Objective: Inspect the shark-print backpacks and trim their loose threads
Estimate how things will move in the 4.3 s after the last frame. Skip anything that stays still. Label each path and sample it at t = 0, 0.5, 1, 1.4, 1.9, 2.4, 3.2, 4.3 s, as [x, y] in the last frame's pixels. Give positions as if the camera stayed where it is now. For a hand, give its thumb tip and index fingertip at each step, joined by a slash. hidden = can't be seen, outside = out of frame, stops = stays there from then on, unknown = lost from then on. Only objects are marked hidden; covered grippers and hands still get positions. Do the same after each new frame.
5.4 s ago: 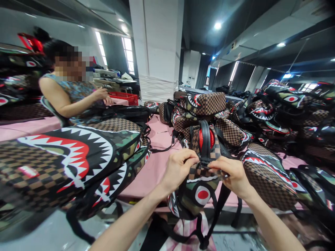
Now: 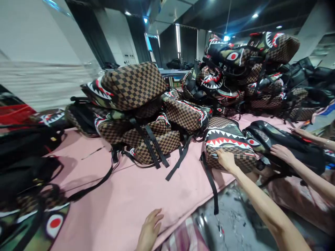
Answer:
checkered camo shark-print backpack: [228, 144] outside hidden hidden hidden hidden outside hidden
small black thread snips: [216, 167] [203, 204] outside [172, 221] [158, 203] [157, 202] [180, 182] hidden
left hand: [158, 224]/[163, 219] outside outside outside outside outside outside outside/[160, 230]
right hand: [221, 156]/[219, 155] outside outside [166, 230]/[166, 216] [158, 204]/[158, 200] [156, 202]/[156, 202] [178, 187]/[177, 185] unknown

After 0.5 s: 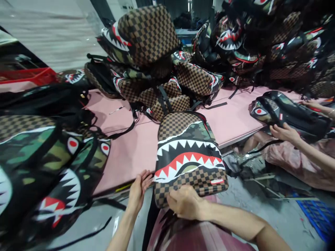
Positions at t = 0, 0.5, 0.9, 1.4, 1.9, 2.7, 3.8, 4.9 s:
checkered camo shark-print backpack: [188, 158] [157, 186] [160, 180] [158, 173] [159, 174] [158, 173] [160, 173] hidden
small black thread snips: [207, 144] [189, 171] [184, 150] [173, 140] [173, 139] [189, 132] hidden hidden
left hand: [141, 173]/[147, 169] [159, 186]/[161, 176] [169, 175]/[170, 168] [167, 172]/[170, 165] [167, 172]/[170, 166] [167, 172]/[171, 166] [189, 167]/[175, 156] unknown
right hand: [172, 204]/[171, 204] [190, 170]/[185, 166] [180, 153]/[180, 147] [173, 140]/[173, 139] [172, 139]/[172, 140] [188, 135]/[187, 134] unknown

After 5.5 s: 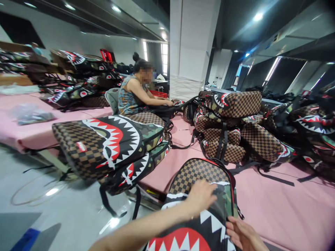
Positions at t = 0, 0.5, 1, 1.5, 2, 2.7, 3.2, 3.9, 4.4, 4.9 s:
checkered camo shark-print backpack: [196, 213] [199, 224] [195, 229] [197, 229] [196, 222] [201, 221] [197, 230] [198, 232] [194, 240] [199, 234]
small black thread snips: hidden hidden hidden hidden hidden hidden [237, 207] [203, 193] [212, 216] [225, 180]
left hand: [216, 196]/[216, 187] [197, 210]/[199, 213] outside/[156, 250] [152, 250]/outside [157, 225]/[156, 228] [196, 243]/[202, 215] [199, 239]/[199, 219] [201, 234]/[194, 218] [183, 208]/[187, 203] [188, 211]/[193, 206]
right hand: [235, 217]/[228, 216] [245, 201]/[235, 217] outside outside outside outside [237, 207]/[238, 201] [198, 196]/[200, 189] [209, 217]/[212, 222] [225, 186]/[219, 180]

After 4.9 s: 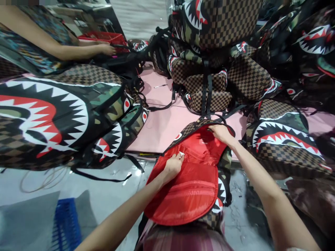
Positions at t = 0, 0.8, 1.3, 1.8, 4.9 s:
checkered camo shark-print backpack: [191, 173] [189, 163] [216, 166] [185, 153] [210, 152]
small black thread snips: [211, 130] [221, 141] [237, 160] [198, 169] hidden
right hand: [211, 135]/[205, 131] [234, 173]/[227, 173] [227, 166]/[220, 147] [199, 175]/[197, 165] unknown

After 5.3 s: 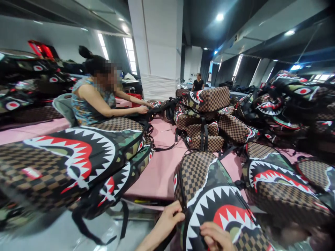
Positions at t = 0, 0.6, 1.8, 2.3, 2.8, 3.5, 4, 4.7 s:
checkered camo shark-print backpack: [215, 206] [197, 210] [182, 217] [182, 215] stops
small black thread snips: hidden [213, 216] hidden hidden [190, 249] outside outside outside
left hand: [184, 208]/[177, 213] [200, 203]/[206, 196] outside outside outside outside outside outside
right hand: [209, 235]/[202, 235] [207, 225]/[208, 210] outside outside outside/[190, 247] outside outside [186, 250]/outside

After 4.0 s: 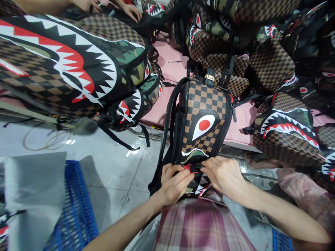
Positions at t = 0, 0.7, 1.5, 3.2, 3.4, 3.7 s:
checkered camo shark-print backpack: [200, 142] [199, 142] [198, 143] [223, 133] [220, 136] [217, 141]
small black thread snips: [199, 167] [197, 166] [196, 160] [260, 154] [233, 166] [215, 169]
right hand: [204, 167]/[204, 167] [204, 165]/[203, 169] [197, 160]/[198, 165] [257, 155]/[244, 140] [229, 162]/[217, 154] [218, 164]/[207, 157]

